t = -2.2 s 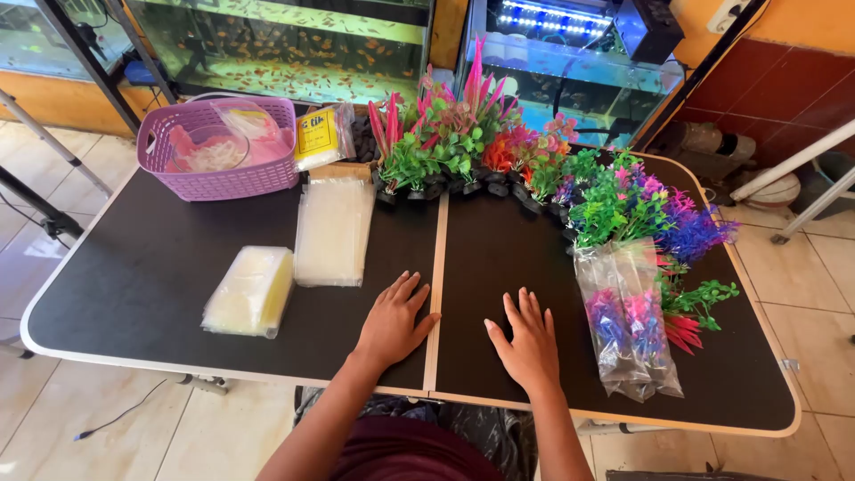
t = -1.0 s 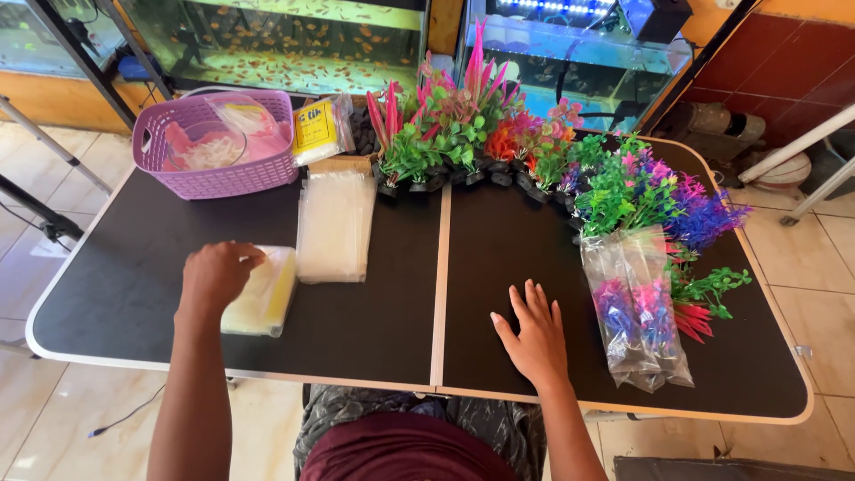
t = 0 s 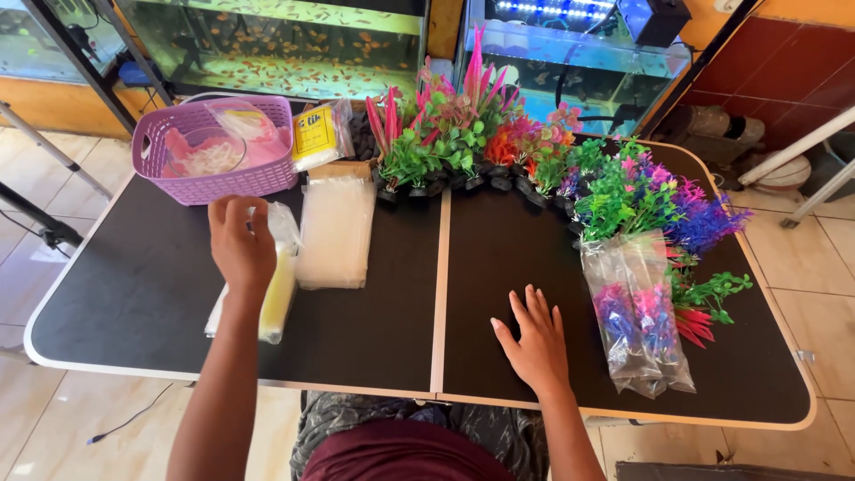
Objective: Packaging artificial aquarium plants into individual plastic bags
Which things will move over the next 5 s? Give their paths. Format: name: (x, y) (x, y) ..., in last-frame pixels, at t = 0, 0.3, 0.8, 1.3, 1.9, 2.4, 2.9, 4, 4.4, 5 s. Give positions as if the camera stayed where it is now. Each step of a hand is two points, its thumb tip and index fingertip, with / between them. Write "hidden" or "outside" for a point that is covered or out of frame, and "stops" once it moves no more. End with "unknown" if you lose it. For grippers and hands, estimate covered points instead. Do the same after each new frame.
clear narrow plastic bag: (277, 240) (324, 255) (454, 324) (453, 314) (461, 287) (462, 289) (437, 286) (456, 313) (450, 317) (445, 320)
left hand: (261, 209)/(261, 209) (311, 227)/(315, 229) (450, 306)/(453, 300) (451, 323)/(445, 302) (449, 322)/(416, 270) (449, 316)/(422, 272) (458, 325)/(458, 298) (388, 307)/(368, 284) (378, 311)/(364, 290) (365, 308)/(357, 292)
right hand: (492, 321)/(510, 294) (492, 322)/(510, 294) (448, 348)/(469, 293) (474, 326)/(480, 300) (488, 317)/(499, 291) (482, 317)/(498, 295) (469, 330)/(477, 306) (528, 317)/(523, 304) stops

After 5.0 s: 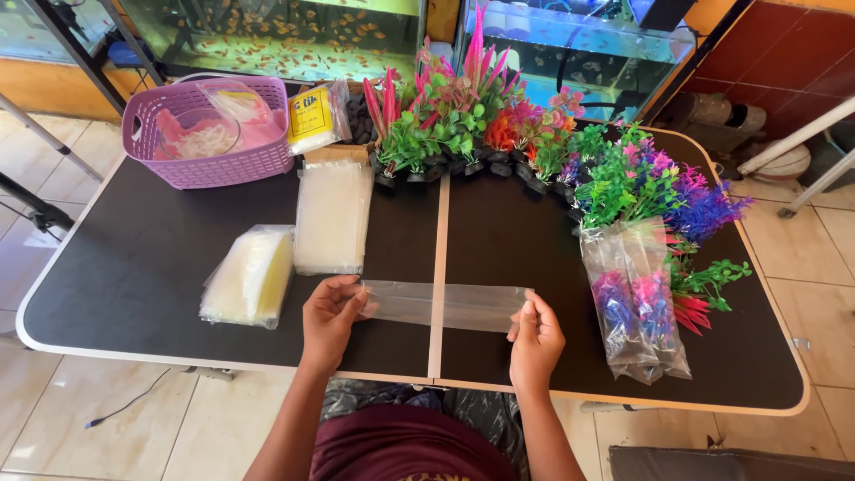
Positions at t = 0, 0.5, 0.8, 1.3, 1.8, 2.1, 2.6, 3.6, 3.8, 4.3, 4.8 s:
clear narrow plastic bag: (445, 306) (445, 306) (443, 307) (444, 310) (442, 306) (444, 302) (440, 305) (444, 304) (444, 302) (493, 247) (455, 247)
left hand: (364, 294)/(356, 278) (381, 306)/(362, 272) (372, 299)/(365, 279) (377, 304)/(363, 276) (362, 292)/(356, 274) (382, 305)/(358, 272) (382, 306)/(362, 274) (378, 298)/(365, 269) (376, 296)/(365, 268) (449, 323)/(447, 301) (464, 290)/(477, 292)
right hand: (530, 306)/(529, 292) (530, 306)/(525, 295) (527, 305)/(521, 297) (525, 304)/(521, 299) (526, 302)/(514, 309) (526, 302)/(527, 294) (512, 305)/(518, 304) (521, 308)/(518, 314) (524, 305)/(518, 317) (513, 312)/(510, 314) (461, 341)/(465, 301)

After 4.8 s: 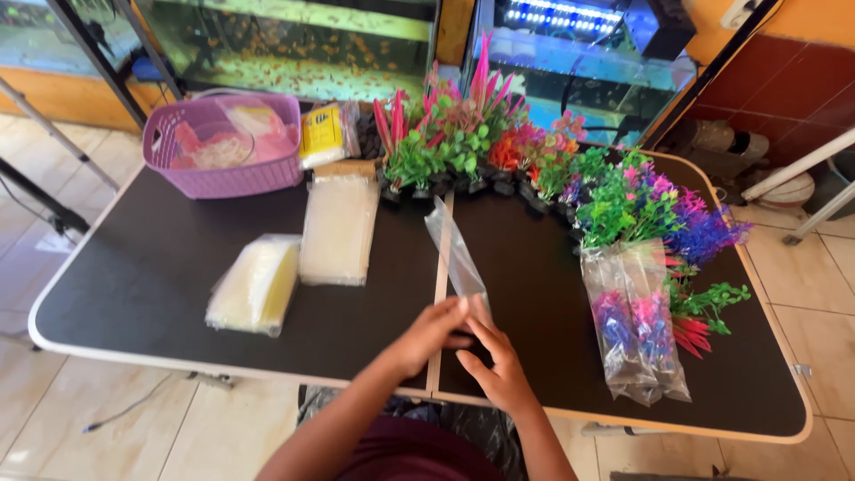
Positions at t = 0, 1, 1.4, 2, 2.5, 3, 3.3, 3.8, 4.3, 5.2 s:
clear narrow plastic bag: (458, 261) (436, 267) (442, 270) (437, 272) (434, 277) (437, 276) (449, 268) (467, 271) (459, 273) (452, 281)
left hand: (466, 302)/(479, 306) (455, 296)/(453, 285) (457, 281)/(459, 282) (439, 259)/(437, 265) (422, 244)/(426, 254) (405, 219)/(420, 232) (412, 221)/(403, 220) (482, 358)/(469, 314) (460, 344)/(462, 329) (453, 342)/(458, 320)
right hand: (462, 354)/(467, 314) (452, 353)/(465, 304) (450, 357)/(452, 330) (446, 366)/(451, 313) (449, 361)/(457, 312) (452, 358)/(460, 312) (455, 354)/(472, 307) (452, 354)/(475, 300) (450, 365)/(464, 303) (460, 359)/(454, 345)

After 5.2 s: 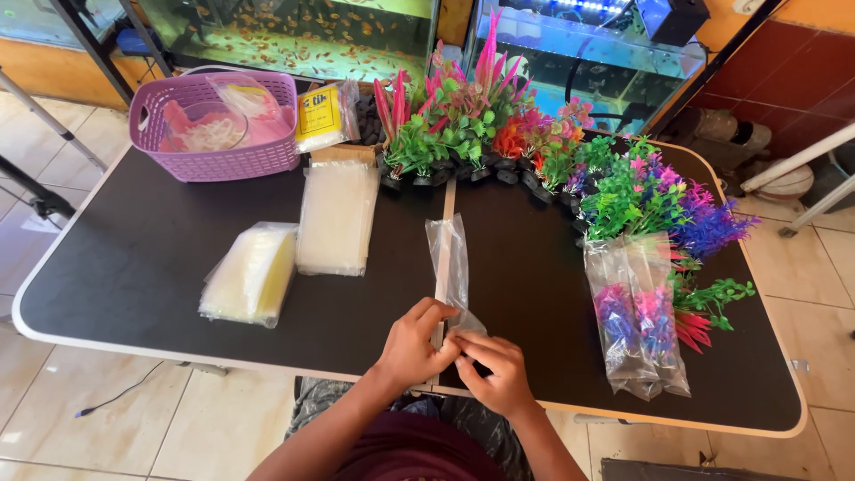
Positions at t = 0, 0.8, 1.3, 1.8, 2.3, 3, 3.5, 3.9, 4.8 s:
clear narrow plastic bag: (450, 274) (454, 262) (453, 256) (454, 261) (454, 263) (455, 264) (455, 258) (458, 255) (471, 253)
pink and purple artificial plant: (577, 182) (577, 182) (577, 182) (577, 182) (573, 183) (568, 190) (541, 210) (508, 223) (459, 281)
left hand: (450, 335)/(456, 313) (449, 314)/(450, 308) (447, 309)/(449, 302) (447, 316)/(450, 308) (447, 316)/(449, 309) (448, 315)/(450, 307) (439, 317)/(449, 305) (450, 304)/(453, 296) (442, 304)/(442, 300)
right hand: (458, 354)/(452, 339) (531, 181)/(552, 193) (536, 193)/(551, 192) (516, 201)/(528, 173) (540, 209)/(556, 195) (544, 209)/(555, 209) (533, 233)/(538, 231) (492, 263)/(502, 265) (443, 324)/(467, 304)

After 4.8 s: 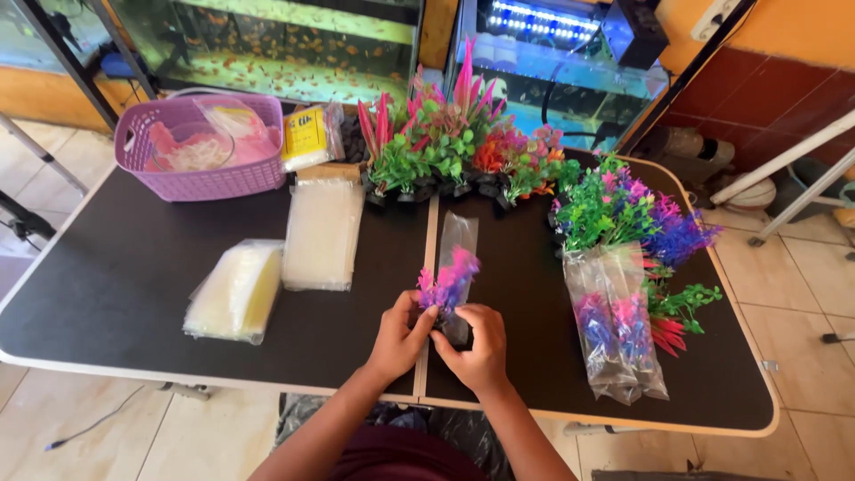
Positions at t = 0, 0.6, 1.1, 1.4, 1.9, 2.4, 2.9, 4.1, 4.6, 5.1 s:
clear narrow plastic bag: (458, 261) (467, 264) (479, 269) stops
pink and purple artificial plant: (448, 287) (449, 304) (452, 303) (448, 304) (442, 309) (432, 302) (428, 302) (438, 306) stops
left hand: (432, 311)/(431, 307) (443, 327)/(432, 322) (429, 315)/(429, 290) (433, 310)/(434, 295) (453, 330)/(446, 315) (427, 303)/(424, 307) (426, 301)/(424, 304) (437, 317)/(428, 324) (432, 308)/(429, 314) (435, 311)/(444, 298)
right hand: (433, 330)/(456, 309) (453, 318)/(485, 283) (460, 315)/(487, 285) (458, 316)/(484, 286) (447, 322)/(476, 284) (452, 317)/(461, 290) (447, 320)/(448, 313) (455, 309)/(453, 310) (459, 309)/(455, 312) (452, 316)/(451, 303)

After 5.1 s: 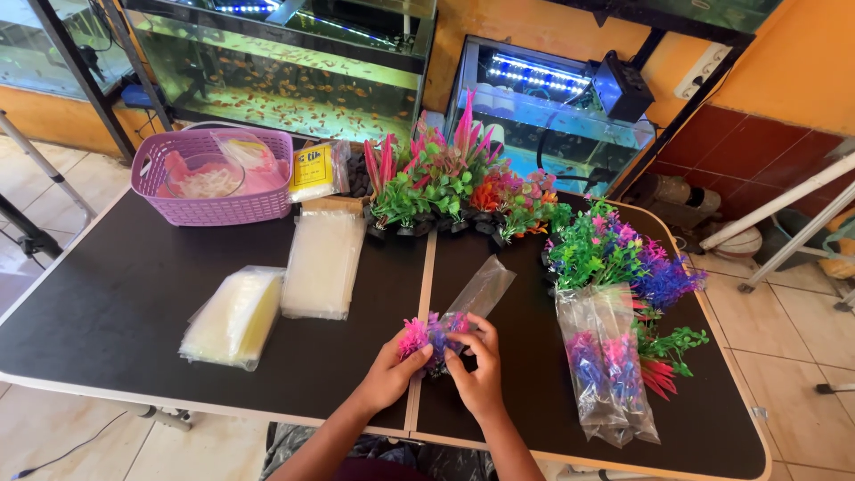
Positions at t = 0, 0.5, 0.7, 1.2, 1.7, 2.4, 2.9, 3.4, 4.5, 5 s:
pink and purple artificial plant: (432, 338) (423, 330) (424, 332) (426, 333) (428, 333) (423, 343) (417, 375) (412, 378) (438, 360) (476, 336)
left hand: (430, 346)/(440, 333) (421, 336)/(426, 324) (441, 364)/(424, 331) (438, 358)/(422, 313) (439, 356)/(431, 343) (437, 362)/(433, 334) (406, 361)/(407, 294) (420, 326)/(427, 297) (423, 346)/(426, 347) (449, 359)/(453, 323)
right hand: (447, 352)/(447, 339) (451, 347)/(457, 331) (442, 352)/(453, 332) (445, 352)/(461, 329) (449, 352)/(466, 326) (452, 361)/(464, 330) (410, 375)/(411, 351) (404, 386)/(411, 353) (433, 362)/(433, 339) (469, 343)/(483, 321)

